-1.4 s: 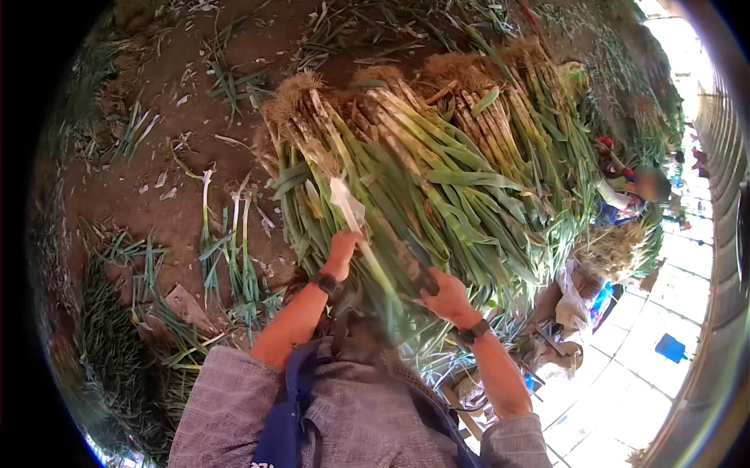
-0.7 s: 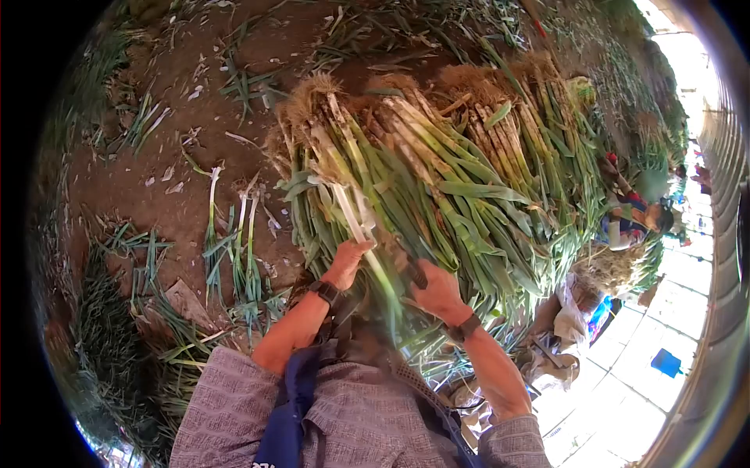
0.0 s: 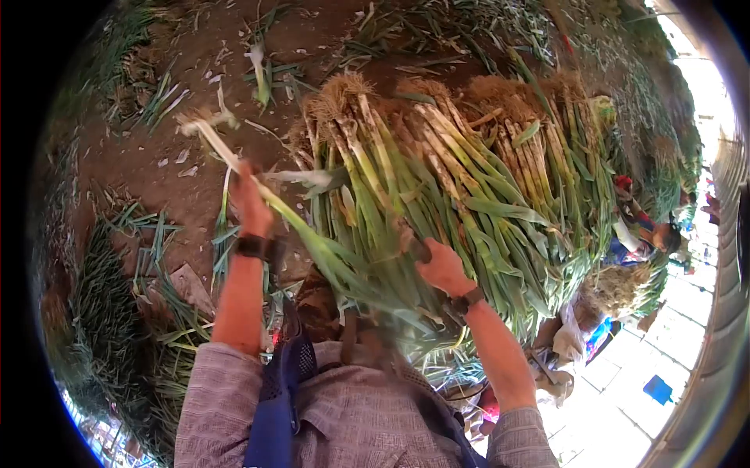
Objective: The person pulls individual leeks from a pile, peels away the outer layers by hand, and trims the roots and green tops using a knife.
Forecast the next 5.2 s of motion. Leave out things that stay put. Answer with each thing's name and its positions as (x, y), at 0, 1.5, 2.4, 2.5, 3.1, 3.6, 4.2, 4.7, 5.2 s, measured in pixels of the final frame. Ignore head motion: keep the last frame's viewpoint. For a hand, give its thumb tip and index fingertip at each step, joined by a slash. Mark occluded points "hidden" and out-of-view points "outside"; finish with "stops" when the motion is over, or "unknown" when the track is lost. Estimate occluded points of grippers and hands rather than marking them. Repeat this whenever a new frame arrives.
long dark-handled knife: (412, 242) (436, 291) (470, 303) (473, 305) (479, 322) (513, 318) (539, 301) (537, 304) (526, 301)
leek with bushy roots: (279, 205) (386, 190) (383, 156) (394, 160) (411, 178) (438, 204) (419, 195) (413, 187) (412, 195)
left hand: (244, 158)/(250, 160) (387, 137)/(389, 145) (421, 109)/(415, 107) (424, 140)/(412, 118) (496, 197)/(498, 185) (540, 262)/(532, 236) (507, 225)/(499, 220) (494, 220)/(483, 210) (486, 221)/(478, 212)
right hand: (420, 259)/(424, 243) (431, 307)/(439, 290) (472, 317)/(475, 299) (474, 318)/(479, 301) (482, 334)/(487, 322) (507, 331)/(524, 313) (529, 319)/(541, 299) (533, 319)/(543, 295) (524, 318)/(534, 293)

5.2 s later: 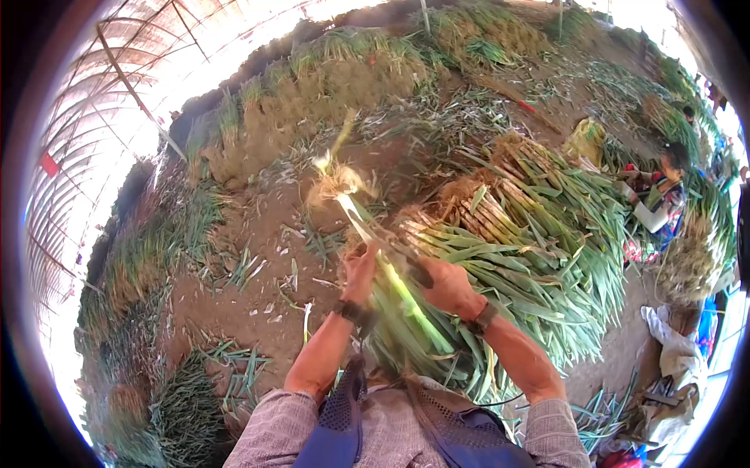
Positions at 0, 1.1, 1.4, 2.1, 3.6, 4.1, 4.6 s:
long dark-handled knife: (411, 266) (463, 337) (462, 311) (471, 288) (500, 363) (490, 356) (462, 310)
leek with bushy roots: (389, 269) (218, 291) (284, 340) (333, 377) stops
long green and white leek: hidden hidden hidden (439, 273) (457, 324) stops
left hand: (375, 239)/(379, 240) (212, 230)/(215, 239) (274, 321)/(267, 322) (443, 275)/(440, 281) (453, 329)/(463, 331) (453, 330)/(462, 330) (461, 338)/(460, 334)
right hand: (422, 280)/(418, 261) (466, 363)/(475, 351) (468, 337)/(478, 327) (482, 305)/(485, 295) (517, 375)/(517, 365) (504, 371)/(504, 363) (471, 326)/(476, 315)

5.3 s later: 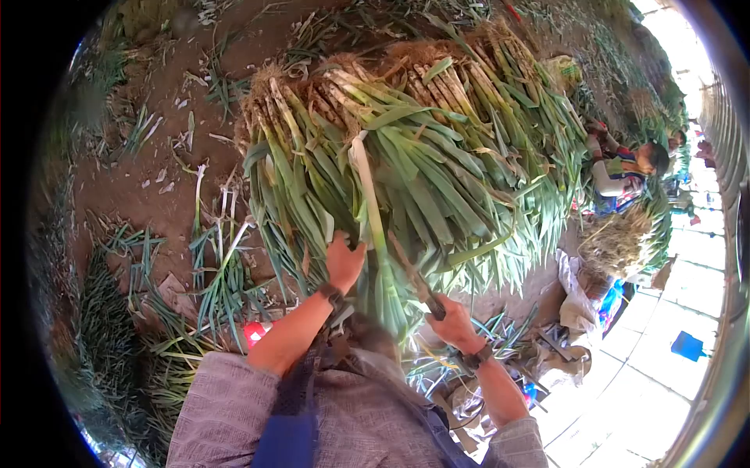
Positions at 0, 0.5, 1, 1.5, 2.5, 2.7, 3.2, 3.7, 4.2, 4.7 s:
long dark-handled knife: (418, 282) (409, 249) (412, 238) (411, 238) (379, 281) (376, 286) (445, 170) (478, 175) (492, 211) (487, 253)
long green and white leek: (379, 240) (360, 232) (348, 256) (355, 274) (201, 197) (148, 182) (184, 194) stops
slender green and white leek: hidden hidden hidden hidden hidden hidden hidden (356, 127) (415, 172) (420, 197)
left hand: (359, 237)/(349, 235) (376, 215)/(365, 216) (368, 221)/(368, 213) (371, 236)/(377, 232) (139, 189)/(147, 195) (117, 173)/(113, 174) (346, 127)/(329, 124) (361, 110)/(345, 118) (424, 166)/(421, 169) (419, 213)/(417, 217)
right hand: (429, 312)/(433, 298) (417, 275)/(421, 259) (425, 267)/(428, 248) (419, 250)/(420, 233) (402, 314)/(401, 293) (395, 319)/(394, 295) (451, 196)/(457, 182) (487, 200)/(489, 190) (502, 235)/(501, 223) (498, 272)/(498, 253)

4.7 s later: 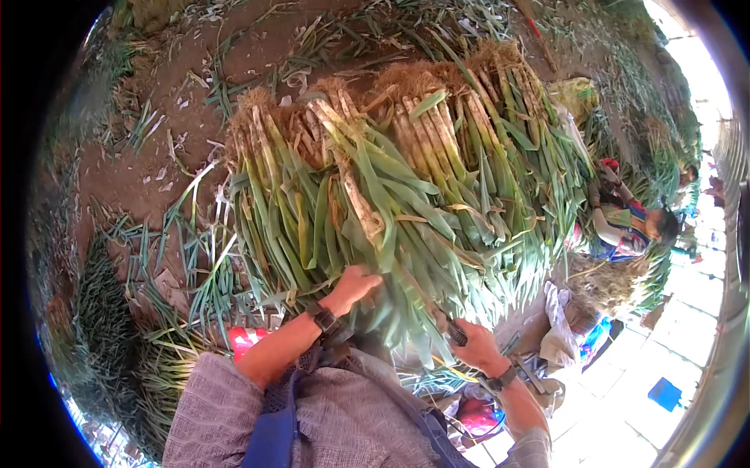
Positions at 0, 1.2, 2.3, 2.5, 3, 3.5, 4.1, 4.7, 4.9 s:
long dark-handled knife: (442, 319) (412, 286) (409, 285) (415, 276) (415, 282) (409, 268) (388, 273) (378, 286) (397, 276)
slender green and white leek: (384, 255) (378, 257) (363, 240) (371, 235) (376, 271) (372, 275) (346, 269) (118, 170) (137, 181)
left hand: (380, 274)/(379, 274) (382, 261)/(385, 274) (351, 211)/(351, 215) (363, 212)/(360, 219) (371, 252)/(372, 258) (362, 248)/(368, 255) (338, 244)/(349, 251) (116, 147)/(120, 151) (139, 145)/(143, 150)
right hand: (449, 340)/(454, 320) (418, 306)/(423, 292) (419, 309)/(422, 292) (422, 302)/(423, 285) (422, 298)/(424, 282) (418, 291)/(422, 280) (392, 293)/(397, 274) (391, 322)/(397, 300) (401, 308)/(411, 291)

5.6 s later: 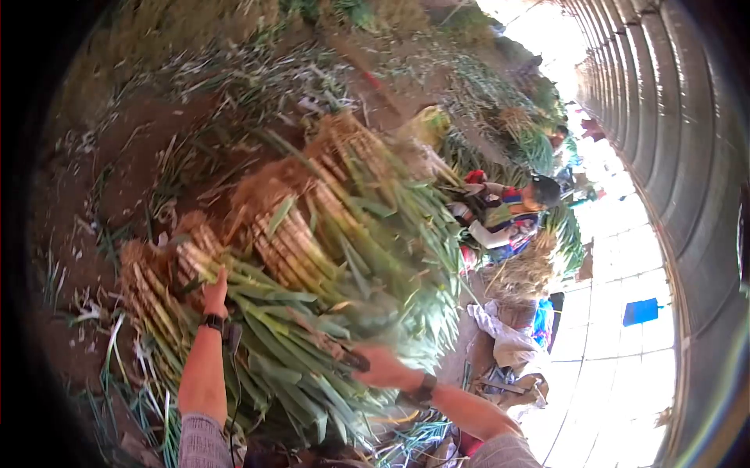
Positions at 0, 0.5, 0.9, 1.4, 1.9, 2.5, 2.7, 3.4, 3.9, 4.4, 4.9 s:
long dark-handled knife: (337, 351) (357, 363) (359, 405) (354, 427) (353, 430) (299, 384) (268, 367) (355, 425) (361, 393) (319, 366) (288, 341)
pair of leafy leeks: (240, 287) (236, 293) (282, 365) (284, 385) (285, 384) (278, 377) (274, 376) (275, 386) (273, 377) (266, 371) (261, 372)
left hand: (220, 265)/(222, 282) (239, 315)/(249, 287) (305, 377)/(291, 366) (269, 382)/(287, 380) (278, 380)/(287, 378) (277, 381)/(284, 377) (275, 381)/(284, 378) (263, 377)/(264, 375) (258, 348)/(259, 346) (252, 350)/(252, 346) (248, 352)/(254, 350)
right hand: (356, 368)/(355, 353) (366, 382)/(363, 360) (382, 432)/(383, 414) (377, 441)/(371, 427) (376, 444)/(373, 433) (312, 398)/(311, 382) (281, 380)/(281, 363) (372, 442)/(365, 425) (382, 412)/(381, 398) (340, 378)/(338, 365) (301, 355)/(295, 338)

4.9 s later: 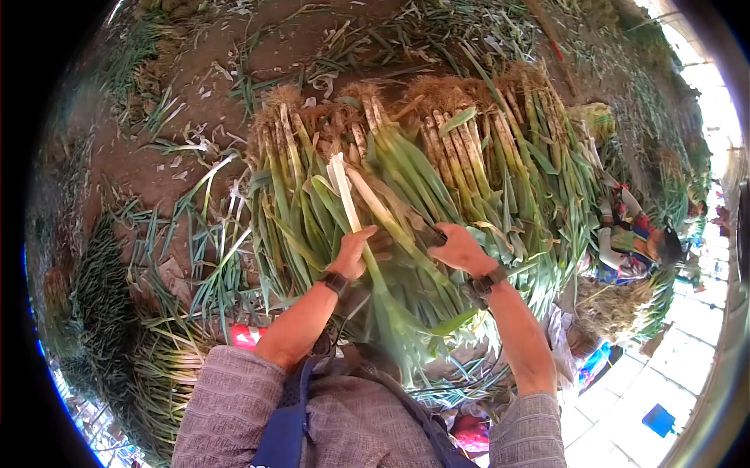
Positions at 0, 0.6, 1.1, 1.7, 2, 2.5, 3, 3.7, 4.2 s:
long dark-handled knife: (424, 229) (450, 320) (450, 318) (432, 282) (426, 291) (418, 295) (400, 314) (406, 301) (441, 308)
pair of leafy leeks: (379, 246) (376, 256) (373, 256) (380, 265) (376, 273) (371, 280) (336, 281) (302, 238) (101, 201)
left hand: (375, 222)/(378, 224) (373, 214)/(371, 213) (369, 217)/(369, 220) (382, 248)/(387, 243) (381, 259)/(382, 254) (371, 269)/(376, 266) (316, 259)/(335, 257) (267, 192)/(289, 198) (58, 168)/(66, 161)
right hand: (431, 248)/(431, 230) (459, 344)/(462, 328) (459, 344)/(463, 330) (436, 305)/(443, 281) (435, 315)/(438, 292) (419, 320)/(429, 294) (406, 336)/(414, 305) (422, 327)/(421, 303) (447, 339)/(457, 326)

